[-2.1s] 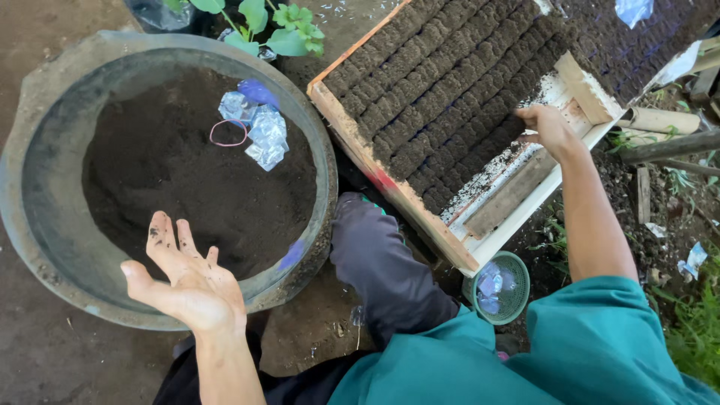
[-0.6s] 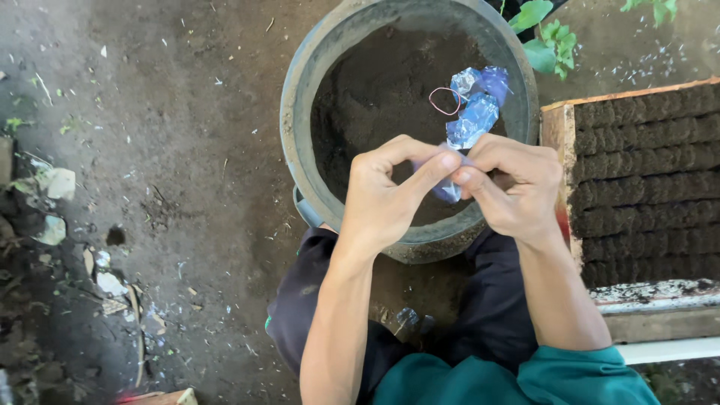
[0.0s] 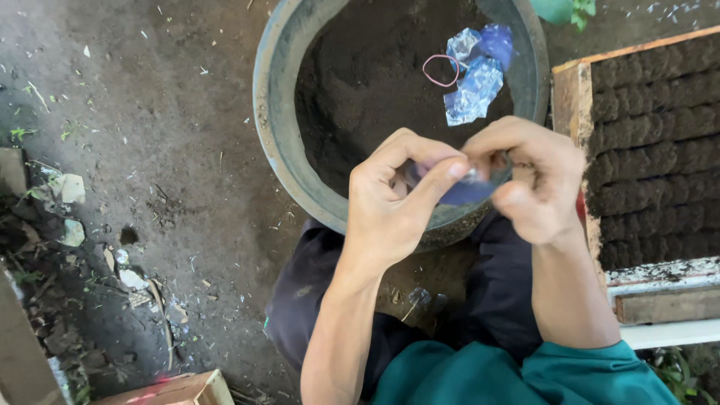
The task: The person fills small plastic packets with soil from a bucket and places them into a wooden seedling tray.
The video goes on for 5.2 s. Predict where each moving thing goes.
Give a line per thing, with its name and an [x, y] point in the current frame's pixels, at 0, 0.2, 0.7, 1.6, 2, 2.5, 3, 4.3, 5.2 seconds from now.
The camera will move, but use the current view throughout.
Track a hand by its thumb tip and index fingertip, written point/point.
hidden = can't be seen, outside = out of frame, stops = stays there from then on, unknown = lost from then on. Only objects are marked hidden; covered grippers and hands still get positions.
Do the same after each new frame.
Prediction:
small purple plastic packet: [461, 186] [449, 182] [487, 194] [489, 170] [453, 156] [430, 177] [349, 191] [393, 173] [438, 190]
left hand: [463, 164]/[459, 167] [467, 159]/[467, 166] [483, 156]/[498, 169] [476, 160]/[482, 171] [448, 152]/[457, 159] [415, 145]/[416, 161] [364, 169]/[349, 175] [406, 182]/[391, 166] [443, 201]/[438, 180]
right hand: [505, 193]/[468, 160] [473, 169]/[470, 176] [506, 183]/[515, 197] [505, 216]/[532, 157] [484, 189]/[461, 158] [473, 206]/[430, 176] [465, 67]/[421, 102] [441, 23]/[453, 99] [492, 79]/[479, 159]

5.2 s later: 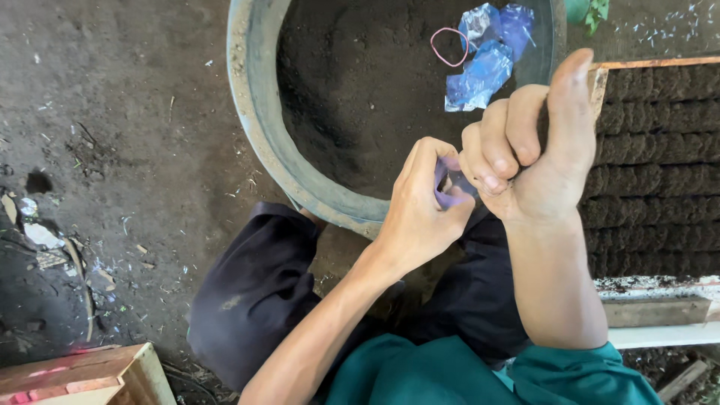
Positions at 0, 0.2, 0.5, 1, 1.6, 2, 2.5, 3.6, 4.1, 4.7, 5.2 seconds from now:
small purple plastic packet: [451, 186] [450, 186] [451, 186] [449, 185] [444, 182] [441, 180] [435, 171] [402, 164] [403, 151] [427, 149] [657, 175]
left hand: [452, 198]/[455, 174] [454, 200]/[458, 177] [452, 199]/[455, 176] [457, 194]/[450, 174] [458, 193]/[443, 174] [463, 187]/[444, 169] [431, 171]/[436, 151] [349, 148]/[403, 139] [346, 142]/[405, 131] [350, 140]/[414, 126] [429, 141]/[431, 101]
right hand: [585, 63]/[530, 162] [592, 66]/[537, 171] [606, 71]/[532, 173] [592, 82]/[526, 181] [562, 80]/[512, 179] [536, 87]/[513, 183] [548, 75]/[533, 157] [498, 95]/[455, 171] [404, 165]/[382, 133] [427, 163]/[417, 134] [653, 194]/[650, 152]

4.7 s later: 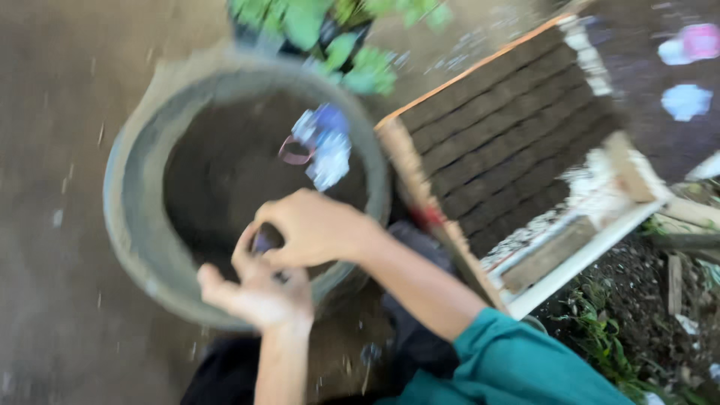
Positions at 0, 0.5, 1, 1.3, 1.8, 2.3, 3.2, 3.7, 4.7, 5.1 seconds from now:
small purple plastic packet: [267, 240] [404, 181] [605, 169] [576, 175] [581, 183] hidden hidden hidden hidden hidden
short wooden plank: [548, 254] [548, 254] [548, 254] [548, 254] [548, 254] [562, 249] [548, 228] [547, 223] [546, 226] [601, 244]
left hand: [197, 267]/[250, 230] [249, 239]/[263, 206] [277, 236]/[261, 206] [286, 228]/[267, 200] [303, 216]/[282, 190] [614, 191]/[629, 165] [639, 209]/[575, 190] [637, 216]/[575, 191] [608, 222]/[571, 190] [607, 173]/[625, 111]
right hand: [268, 250]/[257, 233] [404, 194]/[395, 170] [593, 175]/[596, 171] [573, 182]/[575, 166] [595, 186]/[579, 170] [552, 244]/[571, 262] [552, 207]/[546, 226] [549, 213]/[532, 225] [541, 218]/[532, 231] [606, 238]/[600, 248]

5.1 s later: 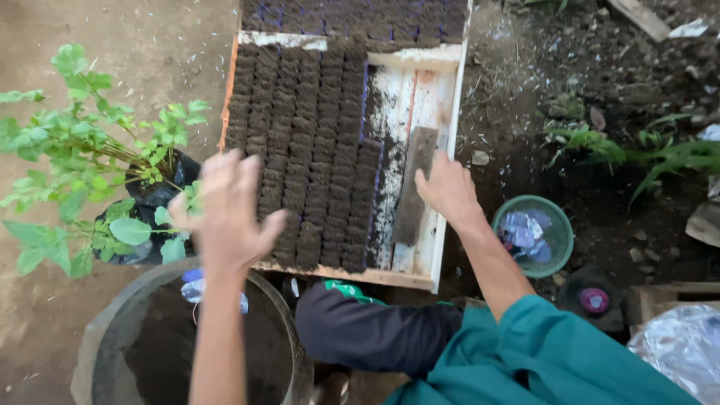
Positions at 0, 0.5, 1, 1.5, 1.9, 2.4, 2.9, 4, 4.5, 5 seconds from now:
left hand: [288, 214]/[254, 159] [182, 376]/[122, 375] outside outside outside outside outside outside outside outside
right hand: [416, 174]/[432, 173] [395, 193]/[390, 161] [392, 207]/[384, 175] [391, 217]/[382, 190] [390, 228]/[377, 203] [392, 237]/[377, 216] [394, 248]/[375, 226] [389, 275]/[373, 267] [246, 336]/[235, 333] [239, 300]/[236, 290]

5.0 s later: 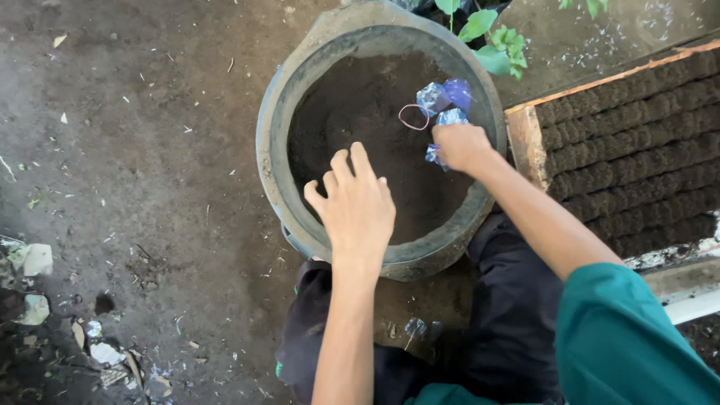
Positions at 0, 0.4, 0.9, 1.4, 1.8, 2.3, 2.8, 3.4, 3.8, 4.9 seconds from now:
small blue plastic packet: hidden [427, 164] [417, 164] [417, 169] [412, 169] [401, 208] stops
small blue-purple plastic packet: [439, 154] [436, 135] [436, 139] [429, 141] [433, 145] [447, 148] [444, 151] [451, 143] [448, 138] [432, 180]
left hand: [381, 185]/[355, 149] [414, 148]/[386, 142] [419, 147]/[418, 148] [410, 154]/[412, 157] [401, 161]/[402, 164] [383, 217]/[373, 212] [379, 203]/[349, 164] [378, 197]/[351, 160] [372, 192]/[342, 161] [418, 171]/[418, 177]
right hand: [437, 153]/[442, 144] [431, 139]/[432, 133] [436, 134]/[439, 143] [434, 156]/[447, 178] [430, 137]/[440, 148] [452, 150]/[445, 132] [457, 159]/[453, 153] [411, 200]/[412, 202] [438, 166]/[442, 144] [436, 165]/[441, 170]

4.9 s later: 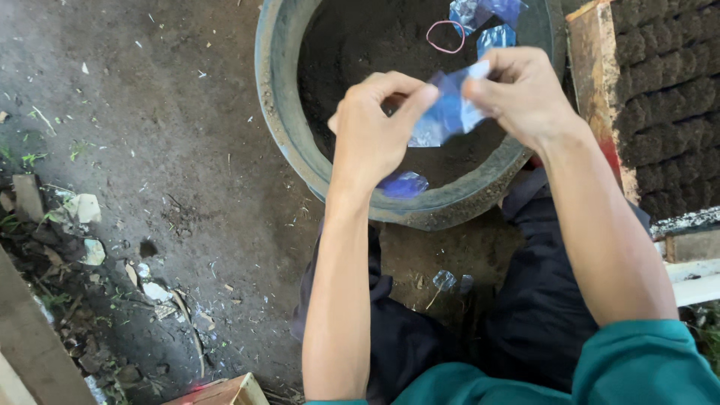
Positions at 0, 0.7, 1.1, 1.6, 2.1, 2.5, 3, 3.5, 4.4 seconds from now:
small blue-purple plastic packet: [452, 104] [416, 125] [408, 154] [409, 161] [424, 149] [441, 141] [476, 159] [490, 166] [449, 168]
left hand: [433, 91]/[434, 100] [406, 102]/[409, 106] [388, 102]/[357, 93] [366, 108]/[333, 83] [352, 114]/[321, 87] [380, 111]/[362, 91] [471, 122]/[468, 112] [463, 136]/[452, 124] [442, 138]/[441, 140]
right hand: [463, 90]/[468, 94] [414, 120]/[410, 118] [503, 7]/[505, 4] [446, 164]/[422, 151] [451, 143]/[427, 120] [453, 129]/[451, 127] [461, 122]/[456, 117] [464, 121]/[455, 124] [454, 162]/[443, 108]

